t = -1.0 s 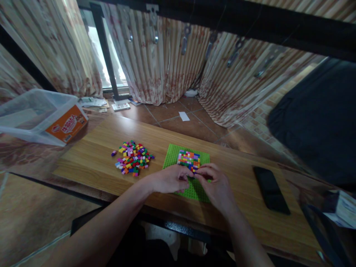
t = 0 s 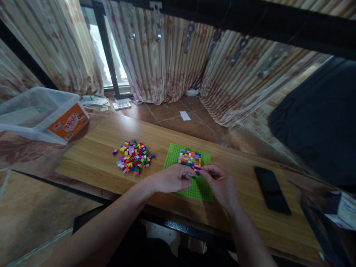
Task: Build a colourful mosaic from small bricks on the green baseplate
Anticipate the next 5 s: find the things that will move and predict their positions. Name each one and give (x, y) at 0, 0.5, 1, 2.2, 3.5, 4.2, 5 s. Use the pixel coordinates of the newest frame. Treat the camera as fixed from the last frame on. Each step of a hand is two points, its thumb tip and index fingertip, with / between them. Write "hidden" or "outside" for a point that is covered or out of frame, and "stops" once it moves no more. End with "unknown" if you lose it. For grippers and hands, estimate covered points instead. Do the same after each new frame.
left hand: (191, 186)/(199, 181) (191, 186)/(199, 182) (189, 176)/(193, 172) (193, 173)/(197, 171) (185, 165)/(187, 171) (189, 176)/(194, 184) (151, 157)/(157, 155)
right hand: (201, 170)/(201, 171) (196, 169)/(199, 170) (196, 169)/(199, 170) (202, 165)/(199, 169) (195, 172)/(193, 173) (193, 172)/(198, 171) (196, 171)/(200, 172)

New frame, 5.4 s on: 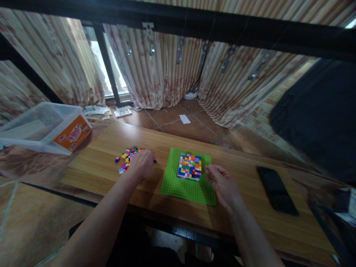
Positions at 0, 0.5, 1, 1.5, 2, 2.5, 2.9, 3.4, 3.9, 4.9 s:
small purple brick: (155, 161) (192, 169) (194, 172) (196, 172) (190, 176) (193, 176) stops
left hand: (150, 162)/(154, 162) (190, 171)/(192, 172) (195, 175)/(194, 176) (192, 174)/(192, 176) (183, 181)/(191, 182) (185, 188)/(194, 185) (186, 188)/(195, 186) (186, 188)/(194, 186) (184, 178)/(190, 181) (188, 176)/(189, 179)
right hand: (210, 165)/(208, 170) (195, 172)/(194, 168) (195, 174)/(194, 174) (198, 173)/(196, 172) (193, 177)/(192, 178) (194, 176)/(195, 175) (197, 174)/(199, 176) (195, 173)/(198, 176) (196, 172)/(197, 176) (198, 169)/(198, 174)

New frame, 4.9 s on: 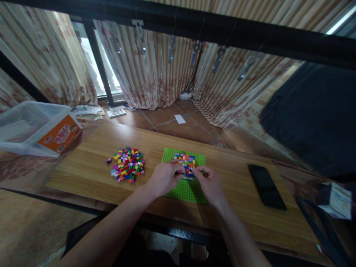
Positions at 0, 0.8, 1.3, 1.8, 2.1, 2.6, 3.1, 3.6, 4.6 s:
left hand: (182, 176)/(182, 178) (182, 175)/(182, 177) (181, 175)/(182, 177) (174, 165)/(178, 165) (174, 161)/(175, 160) (177, 165)/(179, 166) (150, 160)/(154, 163) (137, 165)/(142, 165) (179, 167)/(185, 168)
right hand: (192, 168)/(192, 173) (187, 173)/(192, 171) (186, 173)/(192, 171) (192, 166)/(195, 168) (191, 167)/(193, 170) (191, 169)/(195, 165) (192, 170)/(197, 163) stops

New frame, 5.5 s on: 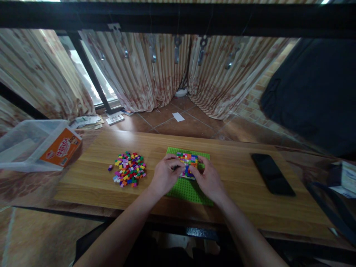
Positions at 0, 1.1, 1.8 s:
left hand: (182, 168)/(186, 169) (182, 169)/(185, 169) (142, 161)/(144, 163)

